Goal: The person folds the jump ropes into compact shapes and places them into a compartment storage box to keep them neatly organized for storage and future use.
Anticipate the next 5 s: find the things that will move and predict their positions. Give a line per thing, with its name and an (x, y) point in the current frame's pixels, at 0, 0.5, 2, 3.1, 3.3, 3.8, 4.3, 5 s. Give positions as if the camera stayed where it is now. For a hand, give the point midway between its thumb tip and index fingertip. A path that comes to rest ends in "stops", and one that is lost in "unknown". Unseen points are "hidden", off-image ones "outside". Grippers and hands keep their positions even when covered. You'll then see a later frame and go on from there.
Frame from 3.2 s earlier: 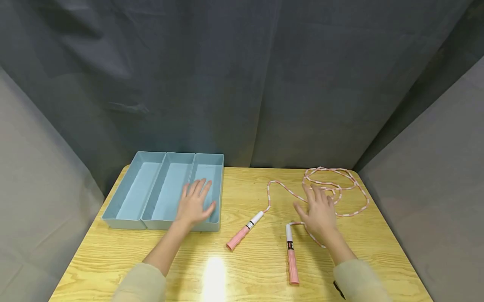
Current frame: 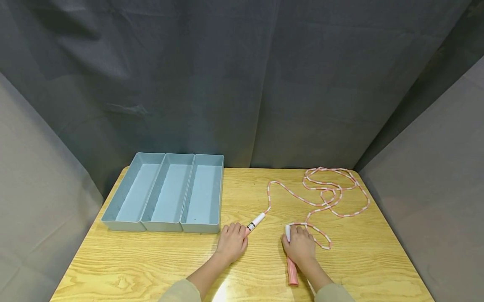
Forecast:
pink and white jump rope: (288, 232) (288, 232) (289, 219) (279, 219) (278, 219) (273, 221) stops
left hand: (252, 232) (252, 232) (258, 231) (267, 229) (266, 231) (271, 232) (271, 236) (271, 239)
right hand: (293, 229) (294, 229) (295, 219) (284, 216) (283, 216) (279, 215) (280, 214) (282, 208)

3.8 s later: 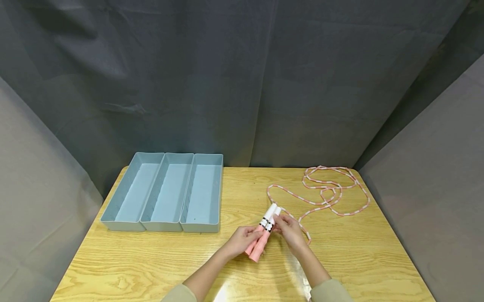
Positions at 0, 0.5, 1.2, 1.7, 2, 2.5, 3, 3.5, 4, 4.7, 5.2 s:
left hand: (270, 231) (271, 235) (271, 238) (272, 233) (272, 233) (270, 234) (269, 239) (268, 240) (267, 242) (268, 245) (267, 247)
right hand: (279, 215) (279, 213) (281, 208) (280, 206) (279, 205) (278, 204) (278, 204) (278, 208) (289, 213) (288, 207) (286, 208)

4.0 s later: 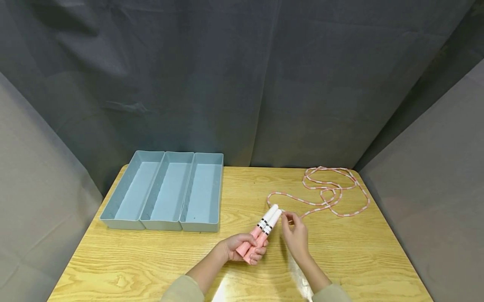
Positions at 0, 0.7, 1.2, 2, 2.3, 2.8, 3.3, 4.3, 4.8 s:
pink and white jump rope: (272, 221) (276, 224) (275, 227) (275, 224) (274, 221) (270, 214) (262, 205) (253, 196) (248, 193)
left hand: (267, 242) (268, 245) (267, 247) (266, 245) (265, 243) (262, 238) (257, 229) (251, 220) (247, 217)

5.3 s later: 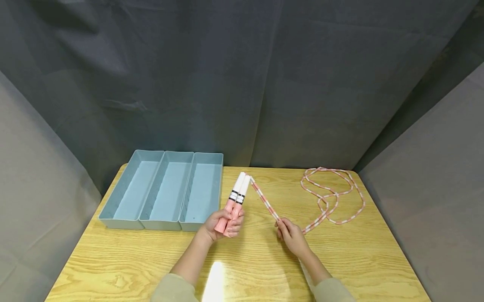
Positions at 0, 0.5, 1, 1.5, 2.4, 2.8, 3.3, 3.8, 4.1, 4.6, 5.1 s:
pink and white jump rope: (244, 190) (243, 189) (242, 190) (244, 193) (251, 201) (254, 206) (256, 213) (251, 231) (254, 236) (259, 239) (263, 239)
left hand: (243, 215) (244, 214) (244, 215) (245, 216) (248, 223) (249, 226) (249, 234) (250, 242) (251, 245) (254, 246) (257, 243)
right hand: (283, 223) (284, 223) (283, 224) (280, 225) (277, 226) (273, 227) (266, 229) (264, 230) (259, 232) stops

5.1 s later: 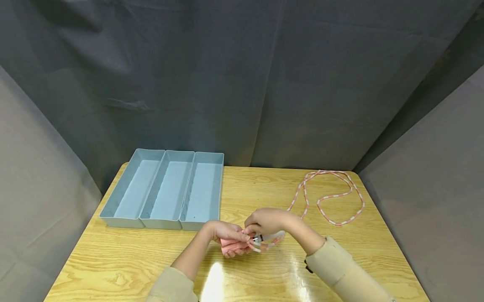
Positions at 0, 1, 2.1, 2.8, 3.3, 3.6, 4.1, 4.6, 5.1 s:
pink and white jump rope: (263, 238) (267, 241) (267, 239) (267, 234) (265, 225) (262, 219) (260, 210) (258, 205) (256, 200)
left hand: (257, 242) (255, 246) (254, 245) (254, 241) (255, 235) (255, 230) (254, 226) (254, 220) (254, 216)
right hand: (258, 229) (258, 224) (265, 220) (268, 219) unknown

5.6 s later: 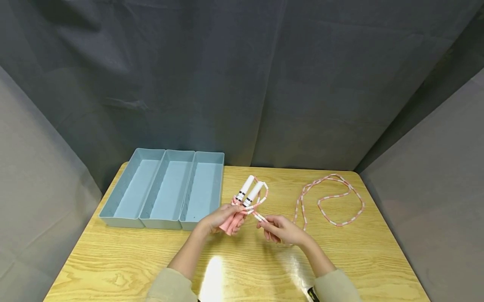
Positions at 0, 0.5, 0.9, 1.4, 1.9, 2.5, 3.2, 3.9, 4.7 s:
pink and white jump rope: (253, 195) (251, 193) (248, 190) (246, 188) (243, 186) (241, 185) (247, 193) (257, 209) (261, 222)
left hand: (252, 213) (252, 211) (249, 208) (247, 206) (244, 203) (244, 203) (247, 209) (250, 222) (253, 233)
right hand: (267, 225) (268, 225) (268, 224) (272, 224) (275, 222) (278, 219) (277, 215) (273, 214) (268, 209)

